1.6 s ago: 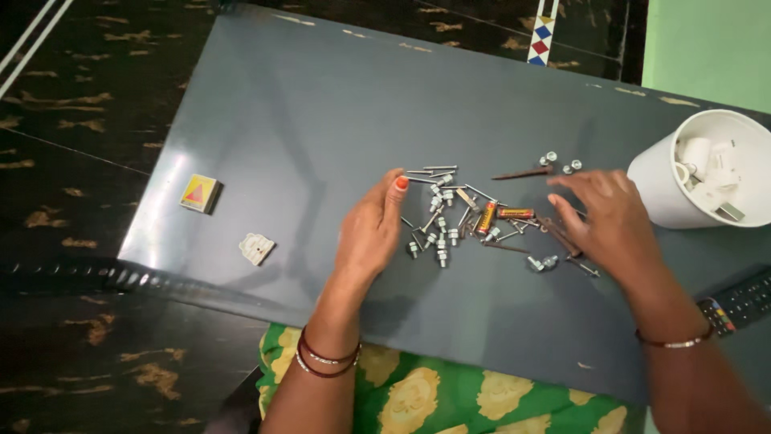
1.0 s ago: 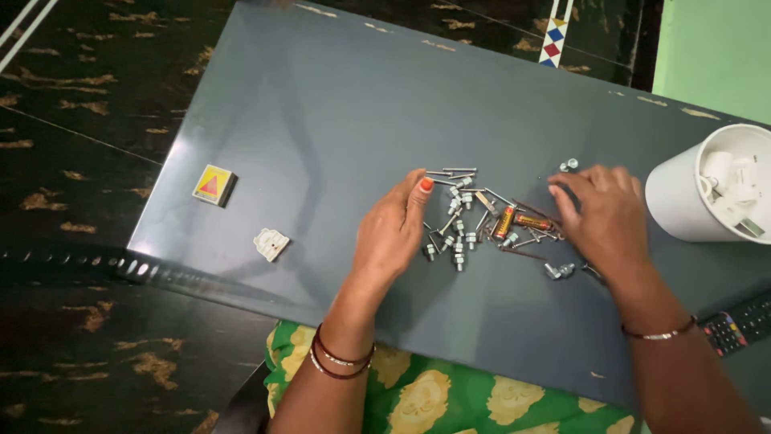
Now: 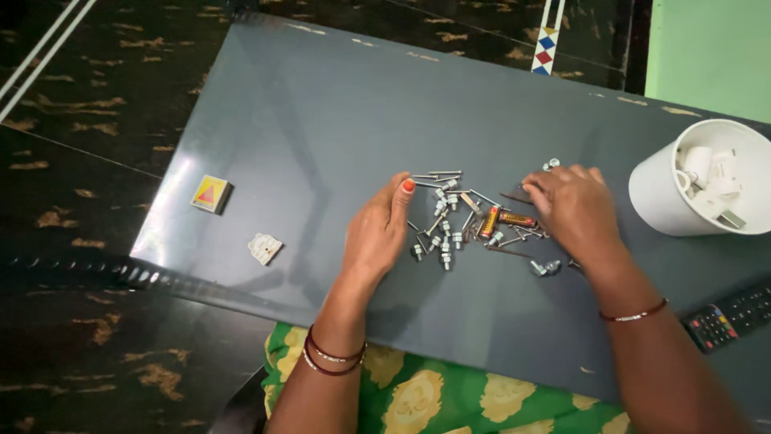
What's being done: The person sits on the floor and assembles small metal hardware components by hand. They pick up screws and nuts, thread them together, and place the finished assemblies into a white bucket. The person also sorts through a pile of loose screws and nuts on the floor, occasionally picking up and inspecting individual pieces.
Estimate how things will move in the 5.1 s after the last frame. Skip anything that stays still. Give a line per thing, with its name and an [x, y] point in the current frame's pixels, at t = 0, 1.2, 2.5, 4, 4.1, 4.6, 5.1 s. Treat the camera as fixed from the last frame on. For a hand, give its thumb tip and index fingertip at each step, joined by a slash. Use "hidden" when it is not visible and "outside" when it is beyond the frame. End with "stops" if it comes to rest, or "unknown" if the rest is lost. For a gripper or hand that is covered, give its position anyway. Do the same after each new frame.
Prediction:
left hand: [406, 182]/[404, 173] [399, 180]/[407, 169] [427, 221]/[416, 186] stops
right hand: [526, 187]/[529, 183] [518, 185]/[522, 182] [521, 194]/[521, 190] [564, 243]/[574, 231] [573, 241]/[582, 232] [583, 227]/[592, 206] [570, 231]/[566, 218]

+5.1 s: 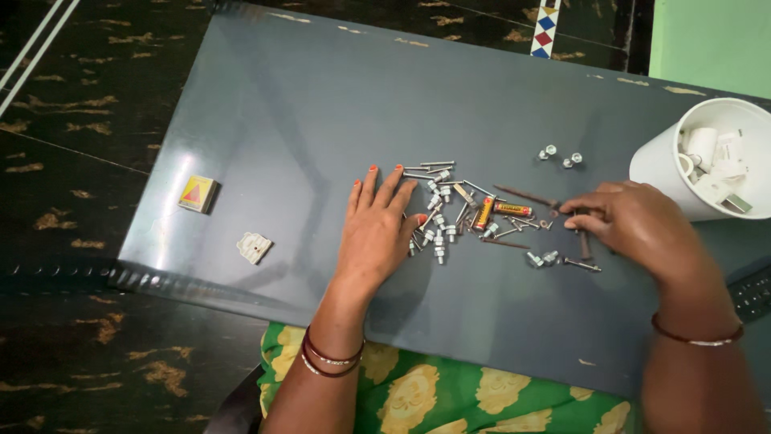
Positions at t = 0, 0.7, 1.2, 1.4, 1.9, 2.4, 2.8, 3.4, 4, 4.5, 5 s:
right hand: [571, 223]/[566, 210] [571, 227]/[568, 215] [729, 161]/[727, 157] [711, 161]/[716, 159] [561, 221]/[563, 202] [562, 222]/[564, 206] [555, 215]/[561, 208] [550, 223]/[548, 213] [542, 234]/[548, 224] [578, 219]/[578, 205] [714, 152]/[720, 149]

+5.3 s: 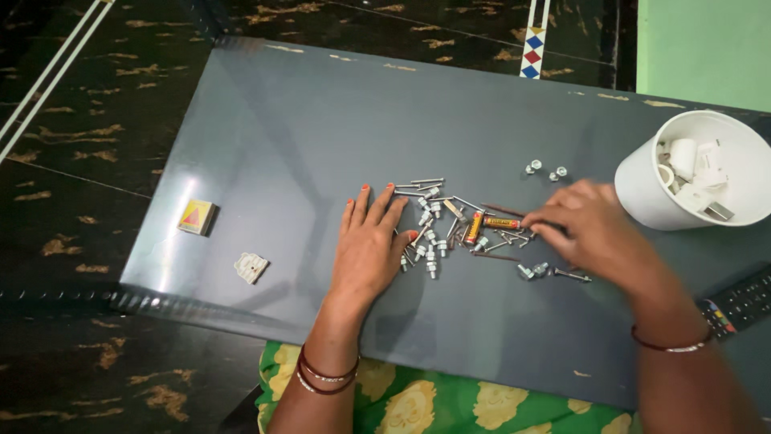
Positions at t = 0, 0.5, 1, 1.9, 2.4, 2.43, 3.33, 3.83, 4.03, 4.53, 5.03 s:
orange AA battery: [502, 223] [493, 219] [534, 195] hidden hidden hidden hidden hidden hidden hidden hidden
right hand: [538, 228]/[532, 215] [522, 229]/[516, 210] [545, 212]/[557, 194] [601, 176]/[603, 170] [499, 235]/[466, 219] [497, 236]/[468, 220] unknown

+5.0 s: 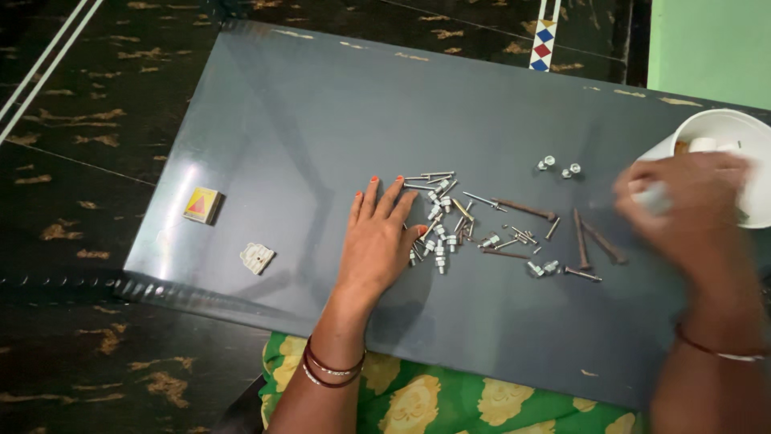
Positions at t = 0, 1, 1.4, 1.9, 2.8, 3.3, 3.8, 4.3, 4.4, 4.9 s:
left hand: [421, 227]/[411, 191] [423, 227]/[411, 192] [422, 227]/[412, 191] [422, 227]/[411, 192] [422, 227]/[412, 192] [422, 226]/[411, 190] [422, 227]/[412, 192] [420, 224]/[413, 191] [419, 225]/[418, 189] [416, 225]/[427, 203]
right hand: [623, 197]/[634, 196] [530, 245]/[528, 228] [550, 233]/[535, 223] [521, 240]/[520, 230] [517, 239]/[519, 229] [733, 161]/[735, 157] [546, 218]/[538, 208] [532, 235]/[513, 221] [519, 240]/[494, 219] [504, 229]/[491, 210]

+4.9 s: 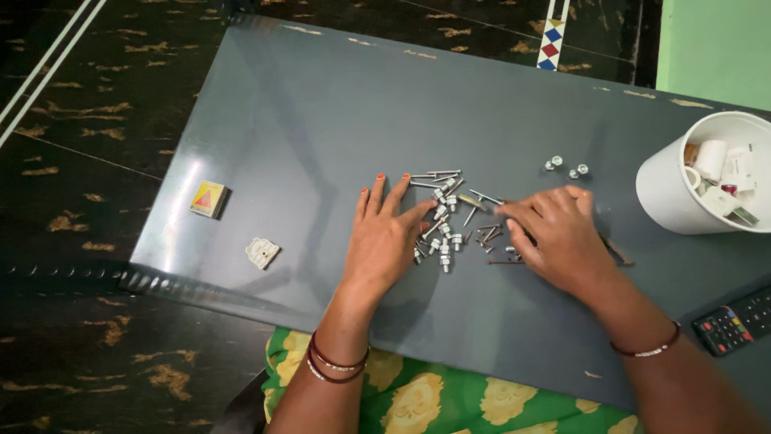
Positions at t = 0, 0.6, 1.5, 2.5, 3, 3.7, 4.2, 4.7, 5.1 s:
brass screw: [471, 201] [487, 212] [513, 226] [513, 228] [513, 228] [513, 228] [514, 229] [528, 226] hidden
right hand: [509, 229]/[496, 210] [502, 237]/[492, 220] [521, 236]/[519, 223] [516, 269]/[506, 256] [553, 239]/[555, 231] [725, 181]/[727, 182] [522, 242]/[523, 223] [540, 238]/[542, 223] [672, 186]/[685, 177]

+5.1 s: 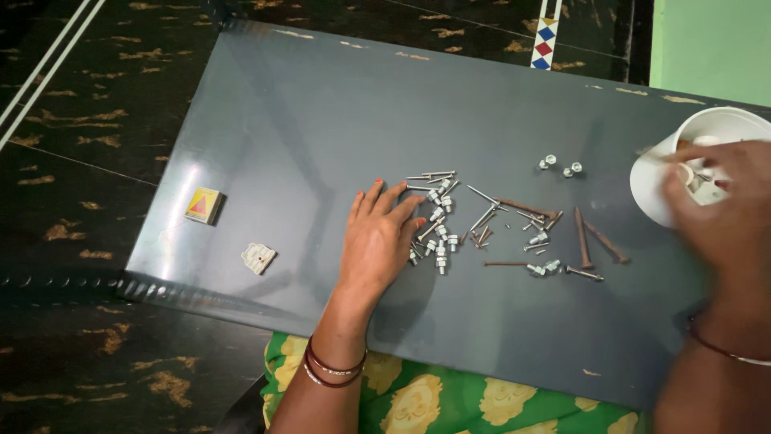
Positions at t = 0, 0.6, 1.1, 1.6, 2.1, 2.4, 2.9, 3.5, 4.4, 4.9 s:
short silver bolt with nut: hidden hidden hidden [453, 241] [453, 241] [453, 241] [453, 241] [453, 241] [454, 243] [477, 252]
left hand: [418, 219]/[417, 198] [421, 221]/[419, 198] [419, 221]/[418, 197] [418, 221]/[418, 199] [419, 220]/[418, 196] [419, 220]/[418, 197] [414, 217]/[414, 192] [414, 224]/[410, 213] [411, 234]/[439, 227] [406, 219]/[422, 209]
right hand: [666, 182]/[679, 172] [538, 211]/[533, 203] [500, 224]/[494, 208] [500, 224]/[500, 212] [627, 177]/[641, 179] [732, 158]/[737, 158] [577, 205]/[581, 190] [541, 233]/[535, 213] [488, 262]/[461, 240] [533, 231]/[527, 218]

